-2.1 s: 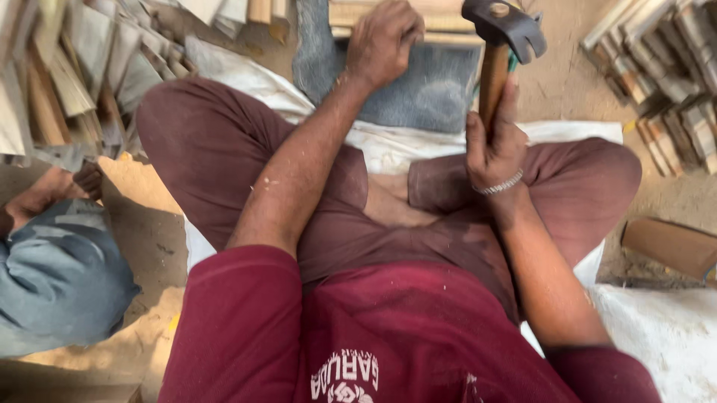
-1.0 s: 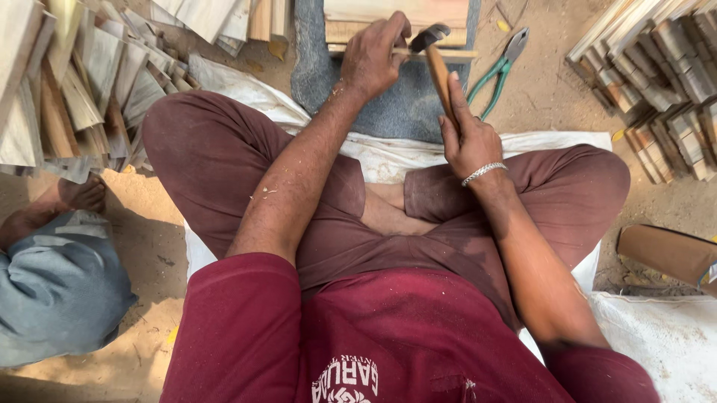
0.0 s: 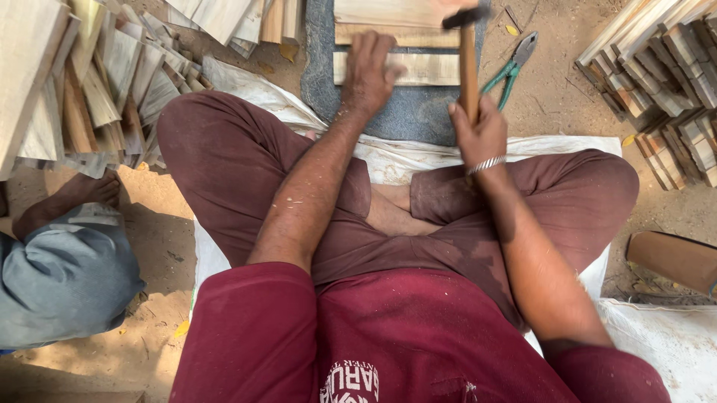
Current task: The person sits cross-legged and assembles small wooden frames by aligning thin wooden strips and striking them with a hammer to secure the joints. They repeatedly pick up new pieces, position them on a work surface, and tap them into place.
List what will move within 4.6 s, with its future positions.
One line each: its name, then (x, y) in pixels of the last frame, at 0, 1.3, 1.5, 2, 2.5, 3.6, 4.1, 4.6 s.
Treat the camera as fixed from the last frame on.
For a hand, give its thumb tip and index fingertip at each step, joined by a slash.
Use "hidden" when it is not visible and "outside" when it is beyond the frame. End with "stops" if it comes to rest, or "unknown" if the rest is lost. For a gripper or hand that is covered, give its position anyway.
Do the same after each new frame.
claw hammer with wooden handle: (469, 78) (456, 104) (442, 104) (475, 75) (469, 73) (491, 55) (524, 108) (503, 85)
wider pale wooden strip: (403, 68) (403, 85) (403, 86) (407, 84) (404, 91) (416, 91) (417, 82) (427, 65)
narrow tan wooden strip: (403, 36) (404, 58) (403, 58) (407, 53) (402, 61) (419, 64) (417, 73) (426, 55)
left hand: (403, 65)/(392, 40) (394, 98)/(399, 74) (391, 97)/(397, 77) (373, 72)/(360, 42) (366, 75)/(346, 51) (404, 107)/(407, 84) (394, 83)/(388, 59) (376, 55)/(386, 41)
right hand: (451, 107)/(470, 90) (447, 125)/(469, 91) (437, 131)/(453, 97) (452, 91)/(473, 76) (449, 94)/(470, 72) (501, 51)/(507, 44) (497, 122)/(526, 92) (482, 115)/(514, 75)

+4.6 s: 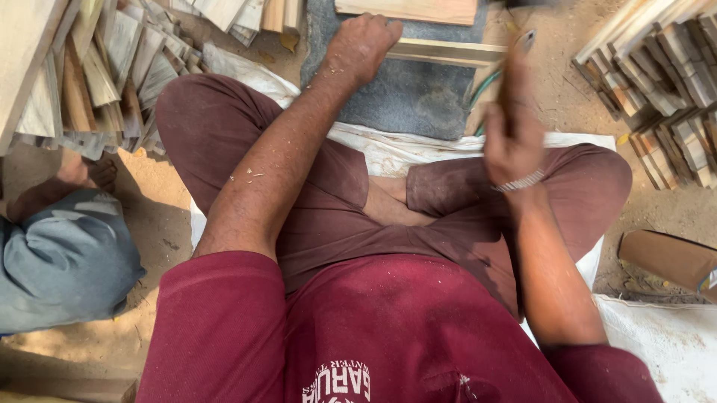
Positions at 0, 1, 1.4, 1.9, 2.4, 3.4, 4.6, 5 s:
claw hammer with wooden handle: (513, 78) (521, 97) (573, 90) (445, 170) (442, 172) (430, 157) stops
green-handled pliers: (491, 78) (491, 78) (491, 78) (491, 78) (491, 78) (519, 54) (548, 127) (539, 131)
wider pale wooden strip: (431, 55) (433, 53) (433, 53) (427, 41) (432, 33) outside (477, 54) (481, 73)
narrow tan wooden strip: (431, 45) (433, 43) (433, 43) (464, 47) (465, 42) (450, 22) stops
left hand: (379, 42)/(390, 28) (378, 43)/(391, 30) (377, 49)/(391, 32) (430, 104)/(428, 72) (430, 60)/(417, 75) (431, 30)/(416, 21) (439, 81)/(438, 104) (445, 121)/(450, 110)
right hand: (489, 109)/(526, 68) (498, 116)/(537, 80) (516, 121)/(580, 94) (435, 133)/(449, 101) (420, 115)/(420, 121) (490, 65)/(517, 72) (485, 146)/(446, 123) (469, 147)/(437, 162)

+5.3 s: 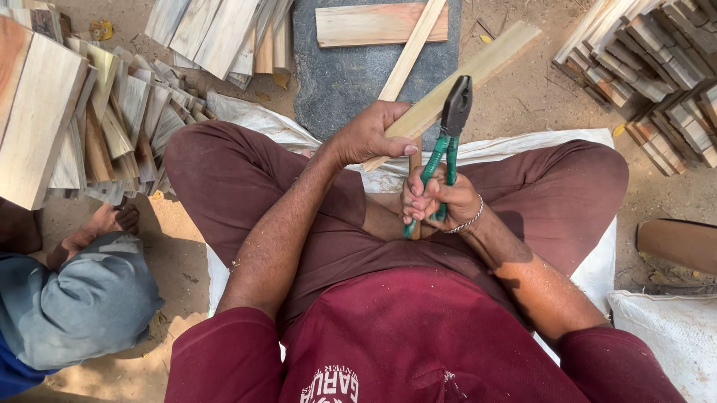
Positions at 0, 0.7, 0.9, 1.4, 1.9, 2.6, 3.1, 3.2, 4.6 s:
green-handled pliers: (447, 140) (414, 44) (381, 23) (506, 52) (505, 82) stops
wider pale wooden strip: (446, 97) (310, 20) (302, 18) (336, 20) (342, 28) (362, 89) (369, 91) (367, 93) (384, 86)
narrow tan wooden strip: (413, 47) (413, 47) (413, 47) (413, 47) (402, 51) (448, 40) (370, 68) (368, 70) (380, 60)
left hand: (415, 150)/(424, 127) (338, 44)/(310, 29) (326, 41)/(302, 10) (350, 39)/(333, 33) (354, 52)/(326, 43) (351, 114)/(346, 68) (355, 100)/(334, 68) (350, 98)/(330, 64) (348, 95)/(330, 86)
right hand: (439, 184)/(421, 191) (400, 63)/(394, 73) (371, 30)/(360, 39) (497, 66)/(482, 67) (420, 54)/(405, 37) (459, 39)/(450, 40) (396, 72)/(389, 58) (402, 70)/(391, 59) (432, 89)/(448, 68)

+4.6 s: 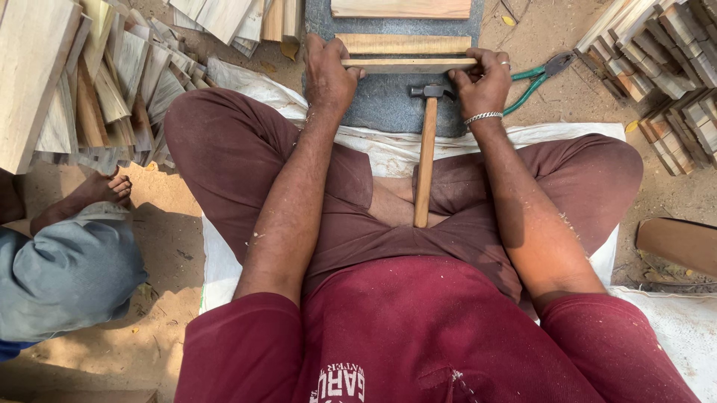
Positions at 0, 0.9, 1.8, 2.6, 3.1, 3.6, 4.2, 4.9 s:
claw hammer with wooden handle: (426, 156) (426, 156) (449, 141) (474, 101) (469, 94) (449, 85) (445, 85) (457, 84)
wider pale wooden strip: (406, 65) (422, 47) (422, 47) (394, 52) (394, 53) (390, 53) stops
right hand: (452, 72)/(471, 50) (452, 99)/(484, 62) (446, 154)/(445, 135) (457, 121)/(489, 79) (456, 115)/(488, 73) (446, 111)/(458, 113) (444, 114)/(459, 116) (455, 111)/(467, 114)

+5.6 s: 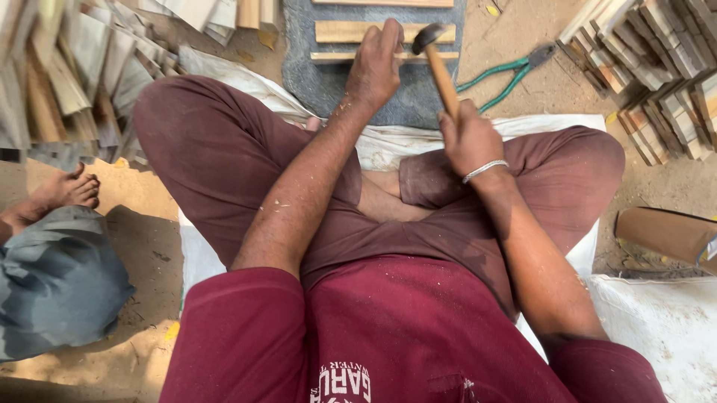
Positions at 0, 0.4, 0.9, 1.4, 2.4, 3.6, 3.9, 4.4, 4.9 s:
claw hammer with wooden handle: (444, 85) (473, 62) (439, 87) (425, 85) (451, 52) outside outside (511, 78) (453, 73)
wider pale wooden strip: (385, 56) (382, 58) (381, 55) (380, 84) (391, 80) (394, 84) (394, 86) (396, 89) (405, 43)
narrow tan wooden strip: (384, 32) (384, 32) (384, 32) (384, 32) (391, 46) (395, 52) (399, 56) (397, 63) (404, 32)
left hand: (393, 51)/(397, 33) (394, 55)/(396, 36) (389, 61)/(397, 41) (397, 91)/(393, 51) (353, 62)/(326, 32) (394, 102)/(395, 78) (393, 101)/(395, 80) (391, 103)/(392, 48) (358, 40)/(364, 34)
right hand: (443, 114)/(460, 116) (460, 91)/(471, 96) (437, 118)/(457, 119) (426, 108)/(443, 113) (434, 81)/(453, 60) (508, 6)/outside (521, 4)/(522, 0) (484, 84)/(496, 69) (459, 108)/(477, 62)

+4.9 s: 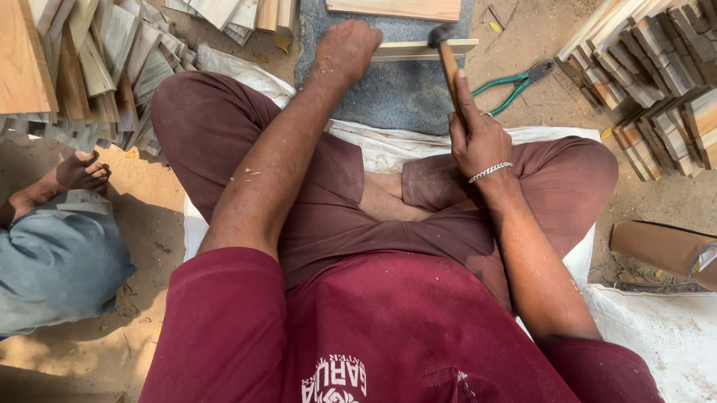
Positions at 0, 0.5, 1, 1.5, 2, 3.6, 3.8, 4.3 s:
claw hammer with wooden handle: (453, 81) (488, 77) (450, 77) (497, 77) (507, 100) (477, 88) (480, 91) (478, 98)
wider pale wooden strip: (408, 54) (410, 54) (407, 47) (411, 50) (408, 82) (413, 61) stops
narrow tan wooden strip: (408, 45) (410, 45) (407, 39) (411, 41) (407, 59) stops
left hand: (364, 50)/(370, 44) (361, 56)/(369, 44) (365, 52)/(372, 41) (364, 54)/(371, 42) (388, 101)/(400, 51) unknown
right hand: (457, 115)/(475, 71) (463, 108)/(487, 68) (456, 112)/(477, 69) (468, 104)/(490, 66) (490, 115)/(532, 77) (463, 121)/(492, 78) stops

